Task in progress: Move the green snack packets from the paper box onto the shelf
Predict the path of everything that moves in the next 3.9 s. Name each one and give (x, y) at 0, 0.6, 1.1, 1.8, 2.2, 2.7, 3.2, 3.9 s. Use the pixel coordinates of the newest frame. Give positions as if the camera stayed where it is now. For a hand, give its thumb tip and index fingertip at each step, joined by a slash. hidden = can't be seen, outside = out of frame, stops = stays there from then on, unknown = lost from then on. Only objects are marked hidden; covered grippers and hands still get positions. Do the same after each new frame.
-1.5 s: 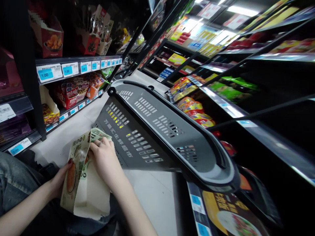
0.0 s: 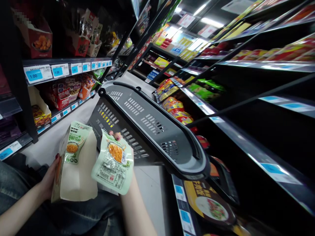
green snack packet: (114, 163) (110, 165) (108, 167) (107, 164) (110, 163) (111, 163) (111, 163) (114, 170)

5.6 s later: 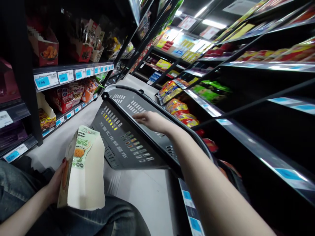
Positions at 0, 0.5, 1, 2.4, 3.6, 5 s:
left hand: (69, 159)/(80, 164) (70, 159)/(80, 163) (72, 165)/(84, 172) (72, 167)/(78, 175) (67, 160)/(78, 168) unknown
right hand: (136, 120)/(133, 119) (90, 145)/(85, 137) (92, 148)/(90, 146) unknown

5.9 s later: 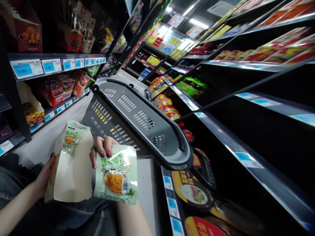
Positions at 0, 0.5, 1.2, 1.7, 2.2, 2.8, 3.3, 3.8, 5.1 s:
green snack packet: (116, 176) (101, 190) (172, 118) hidden hidden hidden hidden hidden hidden
green snack packet: hidden hidden hidden hidden hidden hidden (114, 161) (111, 162) (78, 162)
right hand: (116, 155)/(105, 154) (112, 146)/(109, 148) (181, 122)/(189, 133) unknown

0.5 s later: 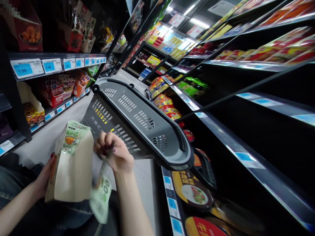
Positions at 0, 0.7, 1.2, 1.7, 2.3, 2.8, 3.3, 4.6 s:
green snack packet: (102, 190) (173, 118) hidden hidden hidden hidden hidden hidden
green snack packet: hidden hidden hidden hidden hidden (114, 161) (111, 162) (78, 162)
right hand: (112, 146)/(109, 148) (182, 122)/(190, 133) unknown

